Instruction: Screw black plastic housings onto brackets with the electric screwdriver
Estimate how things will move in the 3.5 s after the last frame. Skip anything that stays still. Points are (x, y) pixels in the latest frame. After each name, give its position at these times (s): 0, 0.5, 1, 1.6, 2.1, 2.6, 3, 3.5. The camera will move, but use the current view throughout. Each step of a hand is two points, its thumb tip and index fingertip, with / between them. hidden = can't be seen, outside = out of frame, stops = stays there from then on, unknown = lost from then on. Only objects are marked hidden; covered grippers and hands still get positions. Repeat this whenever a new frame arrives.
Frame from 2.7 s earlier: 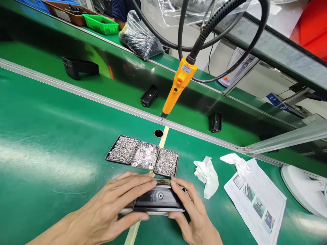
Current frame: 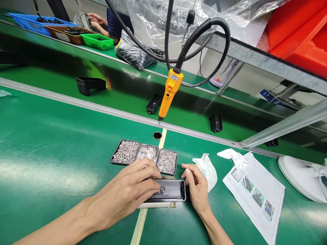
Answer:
orange electric screwdriver: (170, 93) (170, 93) (170, 93) (170, 93) (180, 108) (206, 132) (196, 135) (185, 137)
small metal washer: (154, 163) (161, 190) stops
left hand: (155, 185)/(161, 189) (146, 206)/(161, 191) (140, 169)/(145, 163) (129, 152)/(130, 158) (131, 148)/(138, 152) (154, 168)/(158, 160) (152, 170)/(157, 159) (148, 170)/(153, 163)
right hand: (188, 170)/(183, 166) (187, 170)/(182, 166) (187, 170)/(183, 166) (182, 121)/(185, 115) (172, 104)/(176, 96) (198, 119)/(187, 123) (184, 124)/(176, 129) (168, 129)/(164, 132)

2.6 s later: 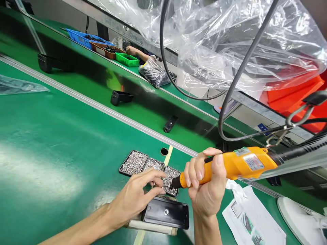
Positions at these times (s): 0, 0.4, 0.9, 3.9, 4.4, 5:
orange electric screwdriver: (227, 167) (222, 168) (214, 168) (189, 131) (226, 181) (211, 197)
left hand: (162, 186)/(167, 178) (159, 187)/(166, 178) (155, 187)/(163, 181) (164, 220)/(168, 194) (158, 228)/(167, 198) (158, 228)/(167, 198)
right hand: (219, 153)/(208, 154) (210, 156)/(201, 157) (196, 157)/(191, 158) (181, 124)/(183, 128) (220, 166)/(212, 167) (197, 186)/(193, 184)

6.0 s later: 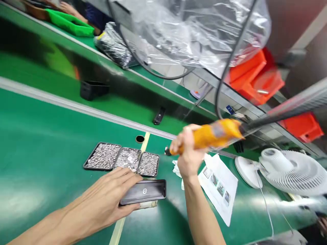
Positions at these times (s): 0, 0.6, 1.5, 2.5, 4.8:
black plastic housing with bracket: (145, 191) (136, 162) (132, 159) (129, 158) (127, 103)
black plastic housing with bracket: (93, 89) (93, 89) (93, 89) (93, 89) (103, 89)
orange electric screwdriver: (205, 137) (157, 103) stops
white wiping cloth: (178, 171) (182, 168) (141, 154) (136, 160) (191, 166)
left hand: (142, 199)/(145, 182) (135, 147)/(139, 151) (132, 146)/(141, 151) (131, 145)/(140, 148) (98, 84)/(103, 86)
right hand: (189, 130)/(189, 132) (183, 165)/(181, 168) (139, 163)/(133, 167) (137, 161)/(131, 162) unknown

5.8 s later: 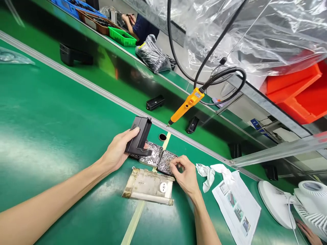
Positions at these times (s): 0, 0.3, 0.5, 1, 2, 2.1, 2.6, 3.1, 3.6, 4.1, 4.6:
black plastic housing with bracket: (139, 137) (140, 137) (140, 137) (141, 138) (142, 143) (142, 144) (169, 160) (171, 185) (165, 187) stops
left hand: (141, 129)/(144, 134) (140, 129)/(145, 132) (141, 129)/(146, 133) (141, 130)/(146, 135) (147, 133)/(150, 135) (144, 131)/(151, 135) (162, 159)/(161, 148) (156, 192)/(162, 172) (149, 195)/(158, 169) (152, 192)/(162, 172) (152, 196)/(163, 173)
right hand: (173, 165)/(171, 168) (168, 188)/(166, 192) (169, 187)/(165, 188) (169, 189)/(164, 188) (156, 168)/(155, 150) (156, 162)/(152, 151) (190, 165)/(180, 157) (178, 196)/(186, 174) (175, 202)/(180, 177) (177, 204)/(175, 179) (178, 202)/(176, 178)

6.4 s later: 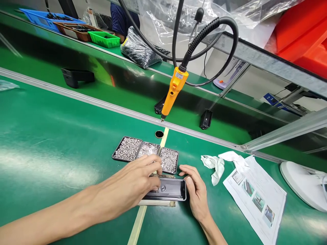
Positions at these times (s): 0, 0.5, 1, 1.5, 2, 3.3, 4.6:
orange electric screwdriver: (174, 92) (174, 92) (174, 92) (174, 92) (174, 92) (195, 125) (183, 127)
left hand: (156, 180)/(156, 192) (151, 201)/(160, 185) (151, 185)/(160, 187) (155, 217)/(167, 191) (130, 150)/(128, 149) (149, 163)/(153, 161) (147, 164)/(152, 164)
right hand: (187, 177)/(180, 169) (187, 176)/(180, 170) (187, 176)/(180, 169) (186, 176)/(180, 170) (189, 176)/(183, 169) (180, 115)/(175, 126) (161, 126)/(158, 130)

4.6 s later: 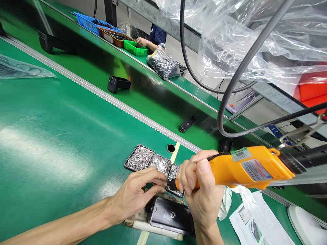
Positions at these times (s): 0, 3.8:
orange electric screwdriver: (232, 169) (209, 133)
left hand: (161, 183)/(166, 185) (165, 228)/(179, 203)
right hand: (201, 156)/(197, 161) (197, 123)/(198, 128)

